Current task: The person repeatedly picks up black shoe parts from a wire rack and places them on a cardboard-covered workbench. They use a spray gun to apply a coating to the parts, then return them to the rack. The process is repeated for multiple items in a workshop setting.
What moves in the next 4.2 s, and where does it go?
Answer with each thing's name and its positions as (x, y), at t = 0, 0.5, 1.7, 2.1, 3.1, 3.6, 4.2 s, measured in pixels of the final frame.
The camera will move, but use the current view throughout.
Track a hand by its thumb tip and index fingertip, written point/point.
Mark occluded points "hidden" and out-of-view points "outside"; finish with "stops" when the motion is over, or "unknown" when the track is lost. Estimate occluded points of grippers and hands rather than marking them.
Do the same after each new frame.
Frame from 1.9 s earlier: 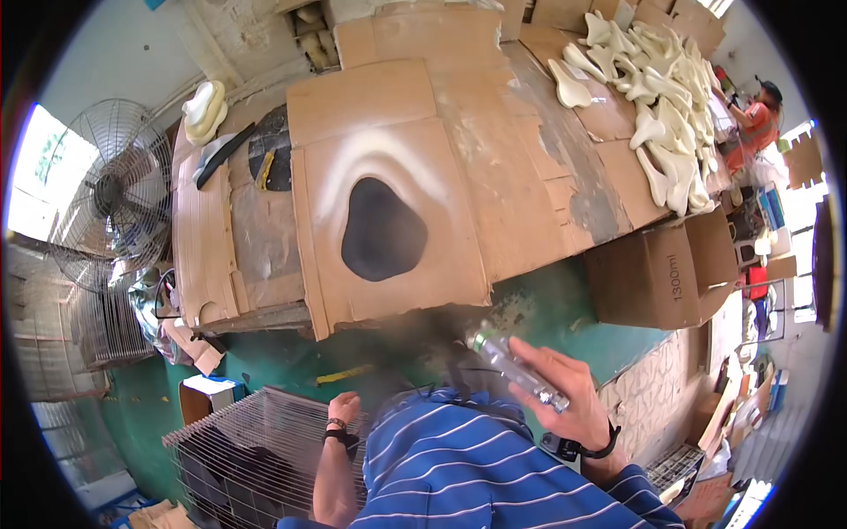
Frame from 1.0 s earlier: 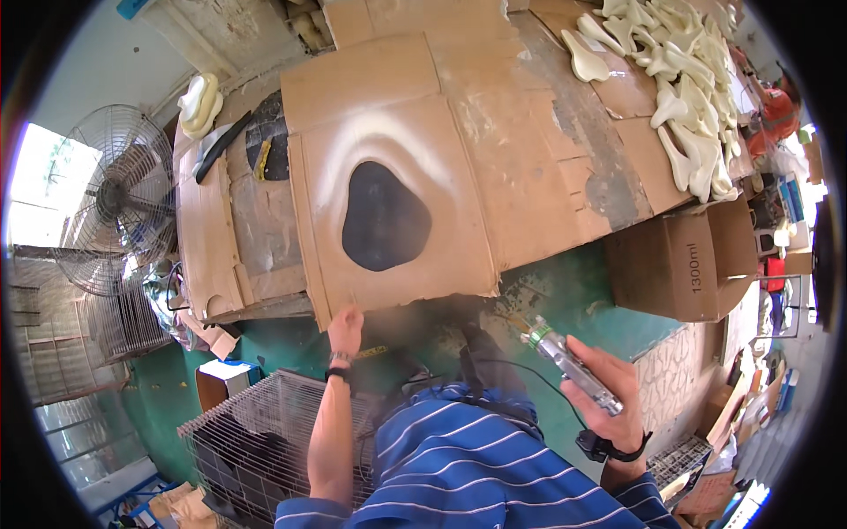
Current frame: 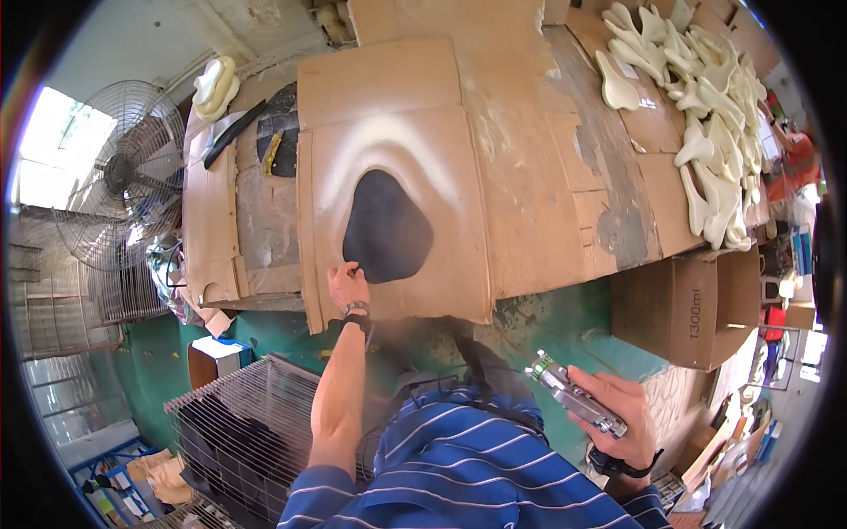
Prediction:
metal spray gun: (577, 398) (535, 382) (325, 437) (329, 434) (430, 380) (474, 460) (495, 438)
black saddle-shaped cover piece: (385, 227) (363, 221) outside outside hidden hidden hidden
left hand: (359, 272)/(354, 265) (336, 238)/(336, 233) outside outside (290, 429)/(277, 423) (357, 388)/(359, 388) (343, 384)/(344, 379)
right hand: (577, 415)/(577, 366) (536, 402)/(533, 361) (340, 447)/(330, 434) (340, 444)/(336, 431) (435, 399)/(418, 364) (471, 472)/(473, 439) (486, 450)/(495, 415)

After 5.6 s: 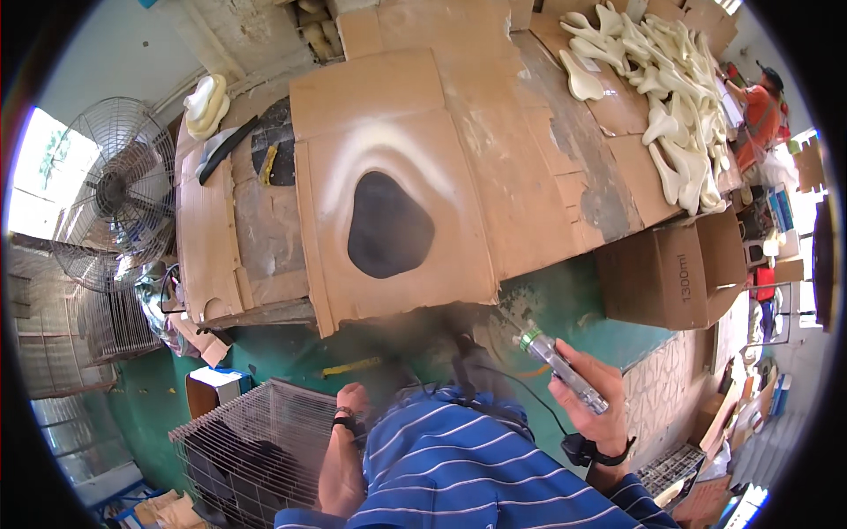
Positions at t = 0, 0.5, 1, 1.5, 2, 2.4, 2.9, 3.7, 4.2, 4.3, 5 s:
metal spray gun: (561, 369) (564, 359) (597, 338) (587, 325) (601, 315) (583, 325) (497, 333) (347, 410) (362, 407) (368, 397) (543, 331)
black saddle-shaped cover piece: (389, 227) (389, 227) (389, 227) (389, 224) (389, 224) (387, 214) (270, 316) outside outside outside hidden
left hand: (361, 385)/(364, 382) (348, 303)/(345, 297) (364, 274)/(352, 262) (364, 272)/(358, 263) (364, 271)/(358, 261) (359, 236)/(358, 231) (268, 341)/(256, 315) outside outside outside (349, 392)/(342, 385)
right hand: (552, 389)/(559, 345) (559, 386)/(561, 335) (592, 360)/(592, 312) (603, 361)/(577, 296) (598, 336)/(594, 289) (577, 346)/(575, 299) (503, 353)/(481, 318) (365, 420)/(347, 412) (374, 419)/(355, 404) (381, 411)/(362, 396) (537, 353)/(536, 310)

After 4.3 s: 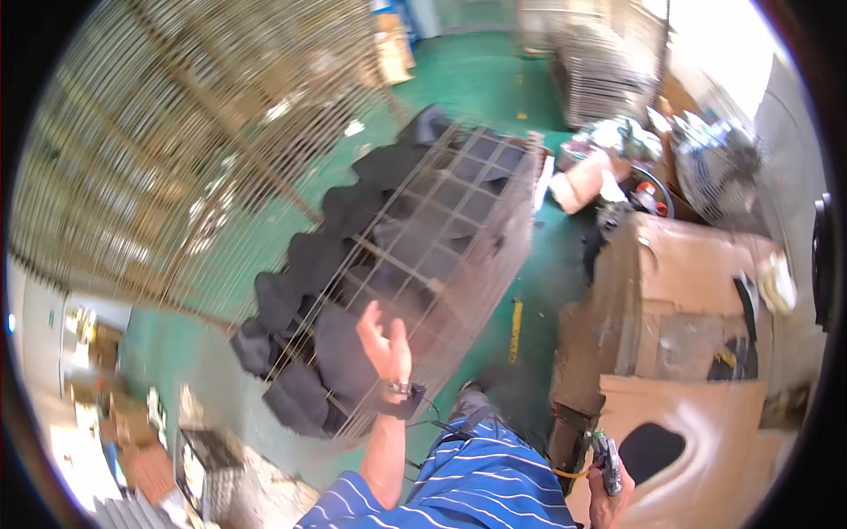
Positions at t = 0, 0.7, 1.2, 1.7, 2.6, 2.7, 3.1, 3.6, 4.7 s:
metal spray gun: (606, 462) outside outside outside outside outside outside outside (602, 508)
black saddle-shaped cover piece: (650, 451) (650, 451) (650, 451) (650, 451) (650, 451) (650, 451) (650, 451) (651, 447) (618, 326)
left hand: (399, 325)/(377, 308) (537, 366)/(541, 357) (508, 360)/(508, 360) (517, 359)/(516, 364) (518, 373)/(516, 374) (531, 370)/(530, 370) (612, 397)/(618, 391) (624, 416)/(634, 409) (583, 329)/(598, 302)
right hand: (595, 470)/(604, 452) outside outside outside outside outside outside outside (592, 512)/(607, 499)

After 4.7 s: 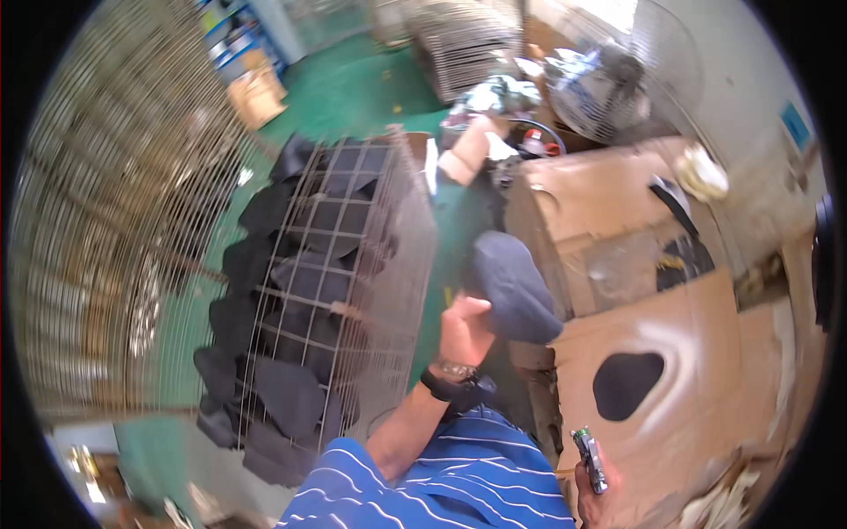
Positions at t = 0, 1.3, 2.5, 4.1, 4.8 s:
metal spray gun: (589, 459) (580, 445) (595, 521) outside outside
black saddle-shaped cover piece: (513, 288) (294, 327) stops
left hand: (481, 302)/(490, 270) (334, 320)/(317, 312) (472, 329)/(470, 325) (521, 337)/(522, 334) (585, 351)/(596, 339)
right hand: (580, 465)/(590, 448) (571, 459)/(583, 433) (580, 522)/(609, 516) outside outside/(615, 528)

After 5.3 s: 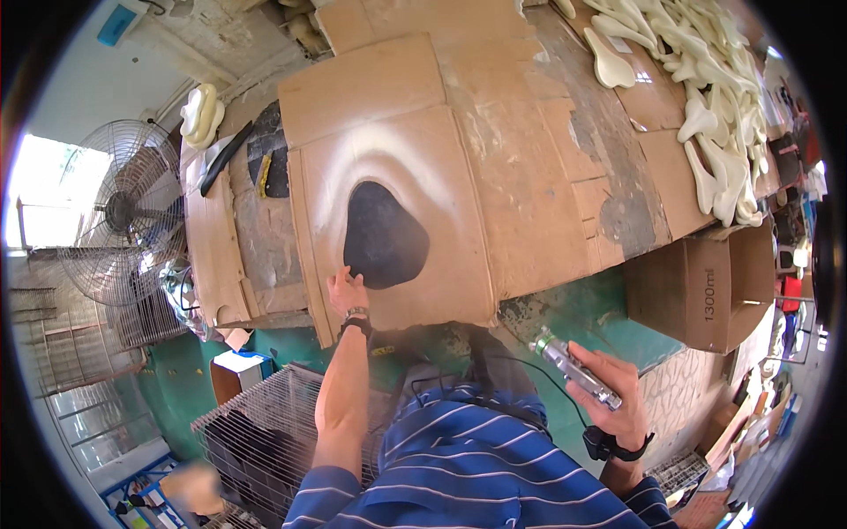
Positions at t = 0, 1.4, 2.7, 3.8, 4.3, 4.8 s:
metal spray gun: (577, 370) (520, 204) hidden hidden hidden hidden
black saddle-shaped cover piece: (384, 237) (260, 433) (297, 511) stops
left hand: (359, 279)/(349, 270) (280, 453)/(256, 433) (316, 509)/(311, 513) (242, 448)/(231, 473) (238, 445)/(248, 467) (237, 442)/(248, 465)
right hand: (570, 391)/(572, 345) (493, 239)/(486, 209) (324, 351)/(317, 339) (198, 417)/(200, 408) (196, 431)/(201, 430) (199, 434)/(204, 433)

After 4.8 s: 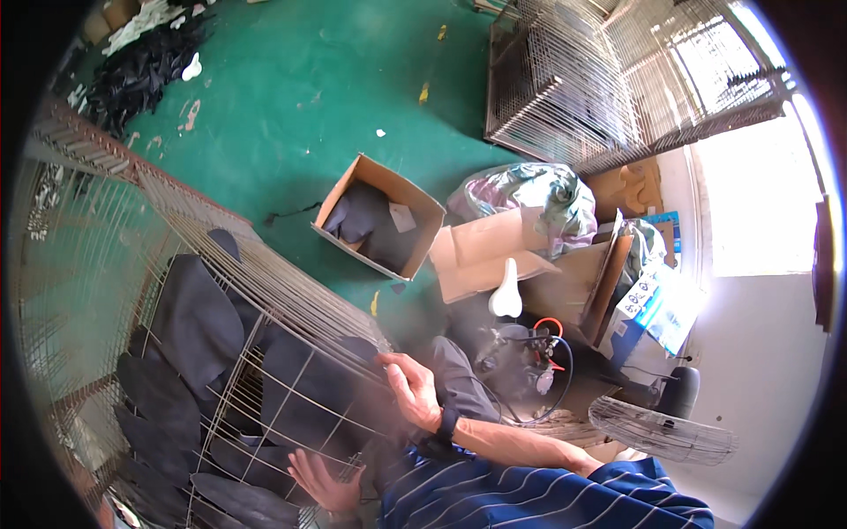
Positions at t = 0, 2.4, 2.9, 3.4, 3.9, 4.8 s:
bundle of black cover pieces: (360, 213) (362, 213) (359, 217) (360, 207) (409, 208) (529, 461)
right hand: (389, 367)/(381, 358) (372, 210)/(388, 201) (371, 215)/(382, 205) (364, 218)/(371, 208) (418, 247)/(425, 235) (507, 463)/(520, 439)

